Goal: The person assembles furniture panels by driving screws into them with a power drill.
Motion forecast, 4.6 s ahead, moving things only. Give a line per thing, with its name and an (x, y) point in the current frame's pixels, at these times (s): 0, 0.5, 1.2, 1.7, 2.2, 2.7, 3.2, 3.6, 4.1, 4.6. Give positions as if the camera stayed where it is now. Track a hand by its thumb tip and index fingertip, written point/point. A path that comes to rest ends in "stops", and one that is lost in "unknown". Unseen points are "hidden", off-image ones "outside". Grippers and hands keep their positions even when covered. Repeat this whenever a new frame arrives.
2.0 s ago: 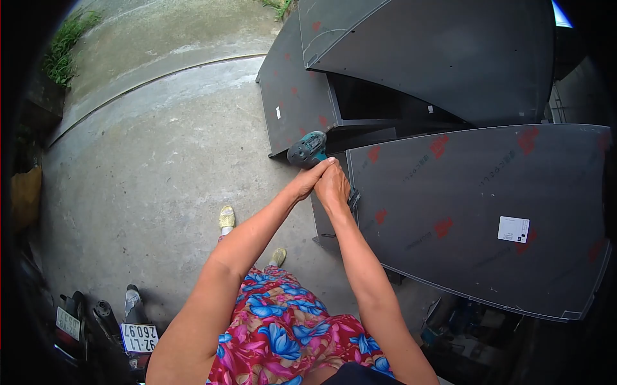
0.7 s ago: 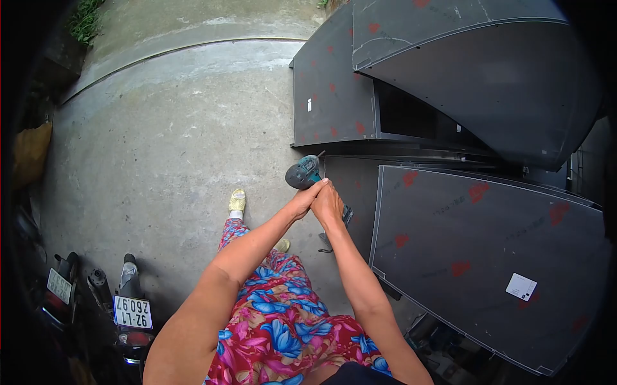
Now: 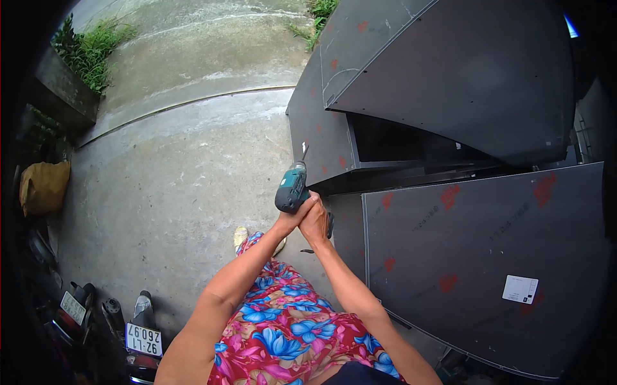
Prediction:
teal cordless power drill: (292, 190) (334, 146) (346, 138) (329, 153) (331, 148) (339, 154) (413, 105) (416, 101) (507, 75) (531, 38)
left hand: (316, 200)/(314, 198) (350, 170)/(340, 153) (358, 162)/(345, 145) (341, 173)/(328, 165) (344, 166)/(331, 164) (356, 175)/(340, 168) (415, 139)/(398, 115) (421, 132)/(394, 108) (495, 97)/(478, 70) (523, 62)/(492, 29)
right hand: (303, 201)/(308, 193) (333, 151)/(330, 145) (329, 146)/(333, 152) (312, 166)/(321, 167) (311, 162)/(319, 164) (324, 168)/(340, 163) (371, 127)/(391, 118) (376, 121)/(397, 112) (462, 77)/(476, 79) (485, 30)/(509, 35)

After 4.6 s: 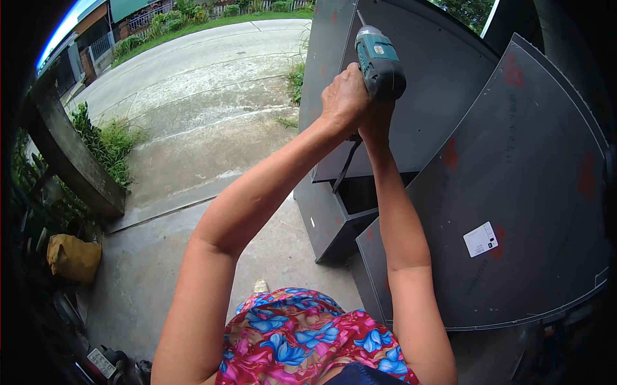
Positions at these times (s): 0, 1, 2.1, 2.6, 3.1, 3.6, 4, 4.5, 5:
teal cordless power drill: (379, 65) (390, 65) (396, 51) (425, 68) (445, 67) (442, 65) (442, 68) (411, 98) (330, 193)
left hand: (381, 86)/(358, 80) (389, 85)/(366, 76) (397, 72)/(373, 66) (414, 83)/(397, 72) (437, 81)/(420, 73) (434, 80)/(417, 72) (433, 80)/(414, 73) (394, 117)/(382, 100) (326, 202)/(319, 183)
right hand: (345, 89)/(363, 78) (354, 84)/(373, 75) (361, 72)/(380, 61) (387, 77)/(411, 68) (412, 71)/(420, 68) (403, 70)/(420, 67) (420, 78)/(422, 72) (391, 111)/(383, 97) (318, 197)/(315, 189)

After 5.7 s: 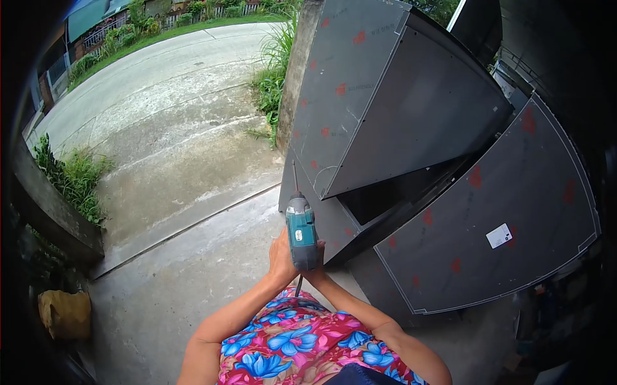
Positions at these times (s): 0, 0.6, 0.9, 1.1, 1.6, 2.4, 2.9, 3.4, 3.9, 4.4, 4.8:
teal cordless power drill: (302, 233) (290, 189) (315, 188) (330, 200) (366, 230) (381, 213) (386, 213) (387, 214) (375, 222) (366, 225) (366, 224)
left hand: (322, 245)/(302, 230) (315, 193)/(301, 184) (335, 190)/(334, 169) (343, 194)/(349, 176) (361, 219)/(364, 205) (375, 219)/(364, 204) (383, 216)/(369, 201) (383, 218)/(368, 202) (373, 229)/(358, 218) (360, 233)/(345, 223) (362, 231)/(346, 224)
right hand: (291, 245)/(294, 239) (301, 182)/(293, 175) (306, 177)/(313, 170) (319, 190)/(326, 187) (344, 226)/(349, 227) (368, 209)/(367, 209) (371, 212)/(370, 212) (372, 213)/(371, 212) (360, 226)/(356, 225) (353, 226)/(349, 226) (351, 226)/(346, 225)

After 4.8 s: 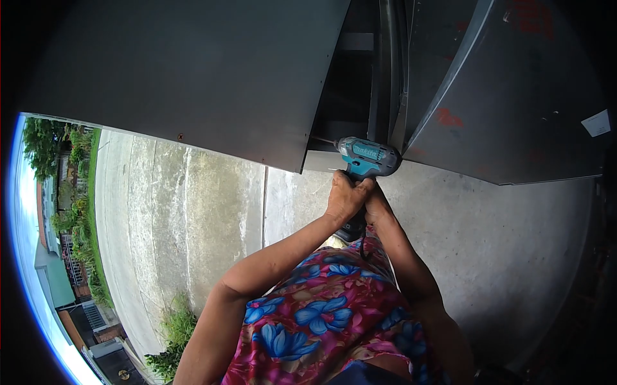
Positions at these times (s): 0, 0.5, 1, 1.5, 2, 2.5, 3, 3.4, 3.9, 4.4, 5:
teal cordless power drill: (367, 158) (371, 171) (351, 264) (225, 271) (143, 212) (80, 192) (42, 199) (41, 190) (43, 185) (40, 259) hidden
left hand: (371, 180)/(347, 180) (372, 197)/(348, 186) (320, 296)/(295, 247) (218, 301)/(187, 269) (134, 242)/(110, 209) (77, 232)/(62, 188) (53, 228)/(42, 196) (50, 219)/(42, 190) (52, 219)/(44, 188) (62, 271)/(41, 232) (48, 282)/(30, 244)
right hand: (353, 181)/(348, 183) (355, 195)/(353, 191) (326, 256)/(327, 244) (228, 251)/(222, 237) (161, 205)/(151, 193) (108, 176)/(95, 167) (62, 192)/(61, 189) (60, 186)/(58, 182) (63, 183)/(61, 179) (57, 230)/(54, 225) (44, 236)/(37, 228)

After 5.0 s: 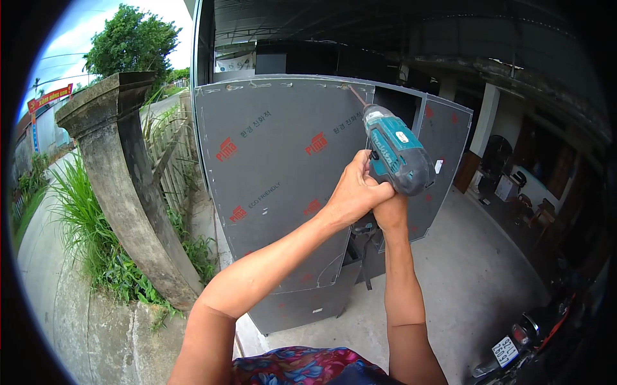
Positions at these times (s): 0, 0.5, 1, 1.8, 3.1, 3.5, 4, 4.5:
teal cordless power drill: (396, 151) (393, 149) (392, 148) (384, 304) (333, 319) (334, 318) (336, 318) (324, 324)
left hand: (394, 183)/(384, 160) (393, 178)/(384, 158) (395, 179)/(384, 161) (369, 321)/(367, 286) (333, 333)/(330, 319) (334, 333)/(330, 319) (334, 333)/(329, 319) (324, 339)/(318, 325)
right hand: (363, 175)/(367, 166) (362, 174)/(368, 164) (362, 174)/(367, 164) (347, 309)/(353, 299) (321, 329)/(323, 323) (321, 328)/(323, 322) (321, 329)/(325, 321) (312, 336)/(314, 330)

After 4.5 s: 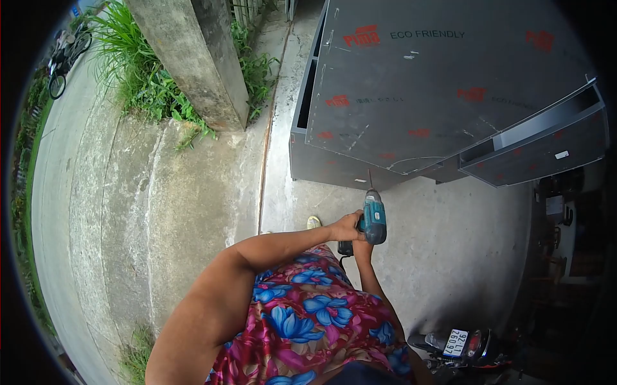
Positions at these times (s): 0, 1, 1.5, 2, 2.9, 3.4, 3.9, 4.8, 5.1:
teal cordless power drill: (373, 218) (339, 191) (338, 193) (313, 196) (302, 178) (302, 175) (301, 176) (299, 174) (284, 178)
left hand: (365, 238)/(366, 214) (339, 215)/(338, 194) (338, 217)/(337, 195) (316, 218)/(316, 196) (303, 197)/(307, 180) (302, 196)/(308, 180) (303, 195)/(308, 180) (303, 191)/(307, 180) (286, 194)/(293, 184)
right hand: (353, 224)/(358, 217) (325, 204)/(328, 197) (324, 206)/(327, 200) (303, 210)/(307, 203) (294, 191)/(297, 188) (293, 189)/(296, 186) (294, 192)/(297, 187) (295, 192)/(299, 187) (279, 195)/(283, 189)

